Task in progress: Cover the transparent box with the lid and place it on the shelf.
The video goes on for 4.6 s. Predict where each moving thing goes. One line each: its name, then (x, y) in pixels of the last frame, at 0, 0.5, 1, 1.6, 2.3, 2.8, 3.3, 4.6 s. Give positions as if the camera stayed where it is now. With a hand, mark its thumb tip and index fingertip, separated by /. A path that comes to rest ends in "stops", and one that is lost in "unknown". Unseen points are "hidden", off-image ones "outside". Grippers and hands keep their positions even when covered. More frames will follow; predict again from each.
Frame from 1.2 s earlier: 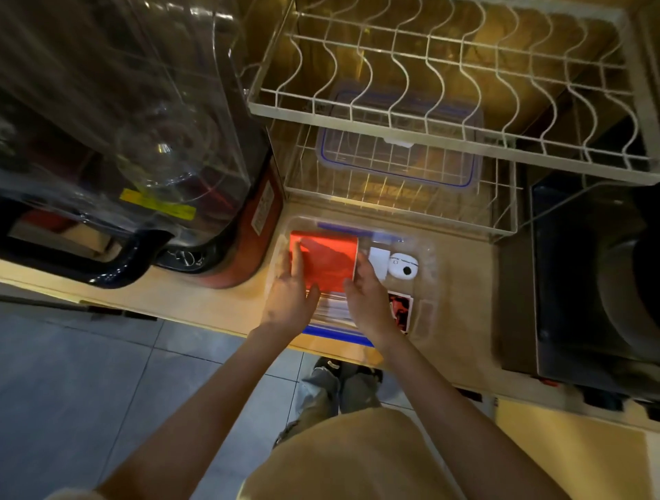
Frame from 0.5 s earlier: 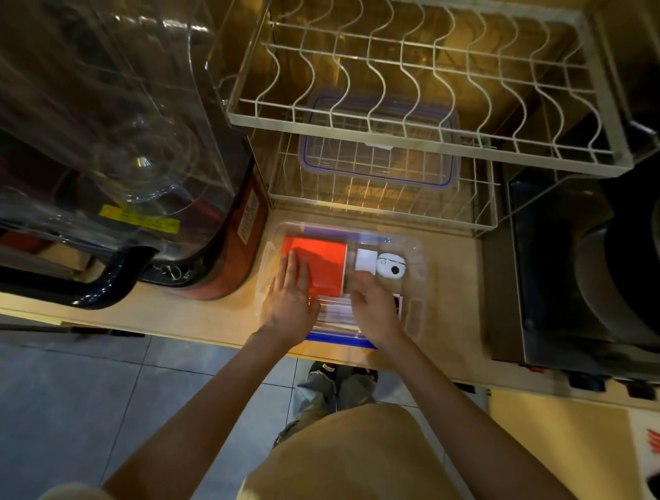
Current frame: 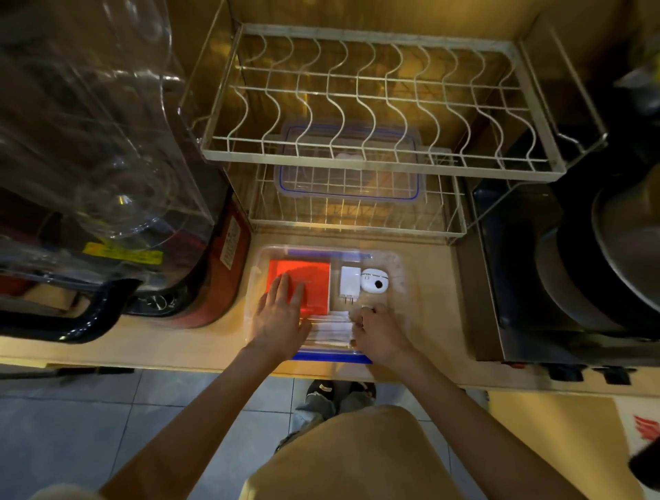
clear lid with blue rim: (350, 165) (350, 165) (350, 162) (350, 182) (375, 258) (353, 298) (336, 290) (334, 301)
left hand: (310, 317)/(300, 277) (328, 189)/(327, 177) (311, 203)/(310, 188) (285, 236)/(299, 212) (310, 281)/(308, 265) (273, 297)/(260, 276) (260, 281)/(258, 282) (265, 277)/(254, 274)
right hand: (356, 325)/(350, 320) (397, 216)/(394, 191) (413, 230)/(397, 190) (418, 229)/(406, 212) (434, 296)/(474, 235) (441, 302)/(446, 283) (406, 282)/(407, 268) (381, 272)/(386, 244)

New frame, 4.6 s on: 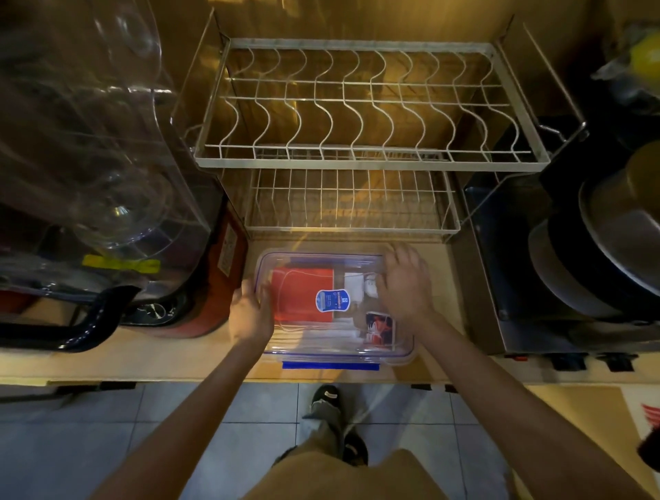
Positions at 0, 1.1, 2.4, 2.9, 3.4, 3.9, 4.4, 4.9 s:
red box: (302, 295) (302, 295) (302, 295) (302, 295) (302, 295) (307, 263) (304, 102) (300, 71)
transparent box with blue latches: (332, 313) (332, 313) (332, 313) (332, 313) (335, 318) (357, 309) (389, 168) (351, 105)
clear lid with blue rim: (333, 303) (333, 304) (333, 300) (332, 301) (336, 307) (360, 271) (400, 71) (353, 40)
left hand: (264, 282)/(253, 279) (263, 282)/(255, 283) (266, 279)/(251, 276) (267, 279)/(252, 277) (265, 284)/(249, 288) (255, 227)/(243, 249) (227, 34)/(209, 89) (255, 3)/(227, 28)
right hand: (378, 271)/(382, 243) (316, 258)/(336, 250) (335, 366)/(325, 323) (365, 313)/(366, 299) (376, 316)/(399, 312) (468, 282)/(463, 281) (624, 42)/(571, 89) (477, 35)/(453, 59)

